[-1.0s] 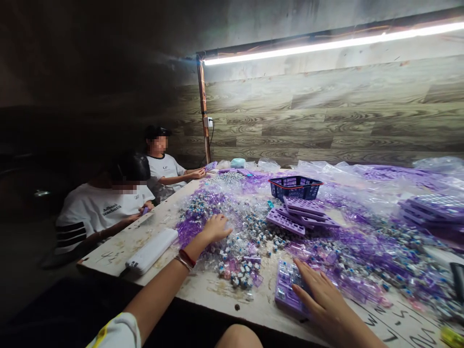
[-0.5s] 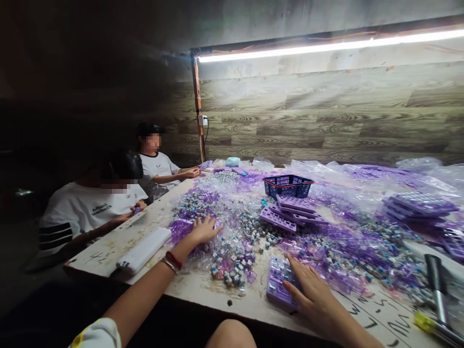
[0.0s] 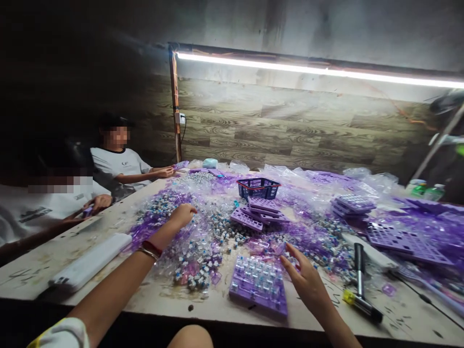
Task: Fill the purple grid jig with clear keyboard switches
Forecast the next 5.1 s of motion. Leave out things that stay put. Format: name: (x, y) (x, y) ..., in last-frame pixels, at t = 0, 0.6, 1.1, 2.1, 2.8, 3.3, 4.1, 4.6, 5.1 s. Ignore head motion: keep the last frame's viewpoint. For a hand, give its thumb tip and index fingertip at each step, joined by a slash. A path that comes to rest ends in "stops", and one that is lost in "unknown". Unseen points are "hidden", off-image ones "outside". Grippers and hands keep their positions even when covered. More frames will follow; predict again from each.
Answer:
purple grid jig filled with clear switches: (258, 284) (258, 284) (258, 284) (258, 275) (259, 272) (260, 271) (256, 268) (255, 270) (254, 273)
left hand: (191, 212)/(196, 212) (197, 218)/(204, 218) (210, 220)/(215, 220) (280, 272)/(287, 273) (276, 271)/(288, 271) (277, 271)/(289, 270) (284, 290)/(278, 292) (290, 293)/(278, 288) (294, 303)/(278, 296)
right hand: (280, 256)/(280, 244) (317, 266)/(310, 259) (352, 280)/(344, 277) (351, 287)/(345, 277) (298, 237)/(306, 233) (295, 239)/(294, 237) (325, 226)/(325, 225) (316, 226)/(318, 226) (294, 226)/(294, 221)

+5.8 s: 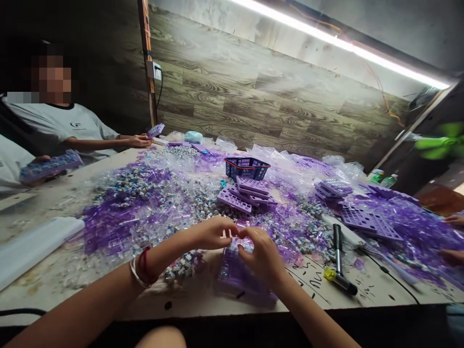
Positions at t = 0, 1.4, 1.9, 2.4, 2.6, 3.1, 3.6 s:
left hand: (230, 240)/(238, 239) (221, 247)/(225, 255) (217, 242)/(228, 249) (222, 222)/(224, 220) (223, 223)/(222, 223) (265, 252)/(265, 243) (231, 225)/(230, 225)
right hand: (242, 245)/(237, 240) (238, 249)/(230, 252) (236, 247)/(231, 255) (234, 260)/(229, 240) (268, 243)/(262, 233) (276, 251)/(273, 239) (251, 300)/(247, 243)

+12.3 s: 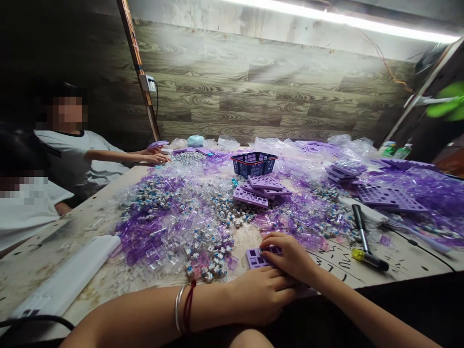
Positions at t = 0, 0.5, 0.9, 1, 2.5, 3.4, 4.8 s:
left hand: (289, 308)/(305, 294) (289, 307)/(305, 293) (287, 310)/(306, 291) (287, 309)/(307, 291) (284, 313)/(301, 285) (286, 311)/(302, 285) (274, 313)/(304, 283)
right hand: (263, 251)/(259, 252) (263, 251)/(258, 253) (281, 239)/(274, 233) (286, 235)/(279, 231) (257, 233)/(254, 229) (262, 248)/(258, 244) (261, 251)/(259, 253)

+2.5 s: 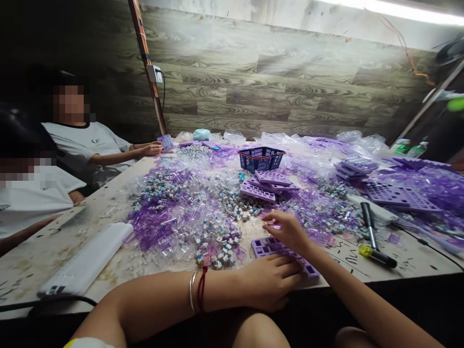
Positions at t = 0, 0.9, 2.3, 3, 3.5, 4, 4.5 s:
purple grid jig with empty slots: (284, 259) (281, 255) (284, 258) (285, 258) (287, 259) (286, 262) (303, 270)
left hand: (291, 301)/(308, 276) (293, 299)/(309, 276) (281, 300)/(311, 274) (282, 303)/(311, 275) (284, 303)/(310, 275) (287, 305)/(309, 282) (302, 313)/(318, 311)
right hand: (265, 225)/(262, 222) (270, 239)/(265, 236) (268, 242)/(267, 245) (267, 241)/(266, 244) (269, 241)/(268, 248) (270, 242)/(264, 240) (280, 244)/(277, 247)

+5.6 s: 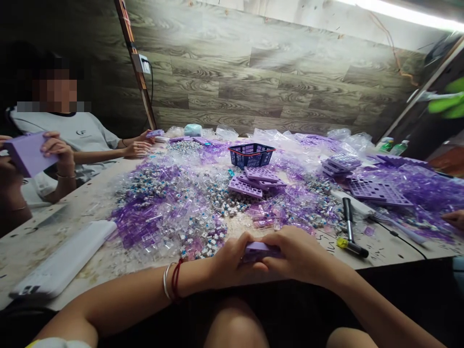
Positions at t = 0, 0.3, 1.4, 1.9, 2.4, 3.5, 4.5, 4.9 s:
purple grid jig with empty slots: (261, 252) (278, 264) (266, 264) stops
left hand: (268, 272)/(258, 250) (266, 261)/(262, 235) (271, 303)/(270, 286) (270, 305)/(267, 304) stops
right hand: (263, 262)/(270, 261) (261, 248)/(260, 245) (242, 209)/(238, 208) (257, 241)/(250, 244) (253, 245)/(250, 245) (251, 244)/(249, 246) (251, 225)/(241, 223) (266, 240)/(258, 236)

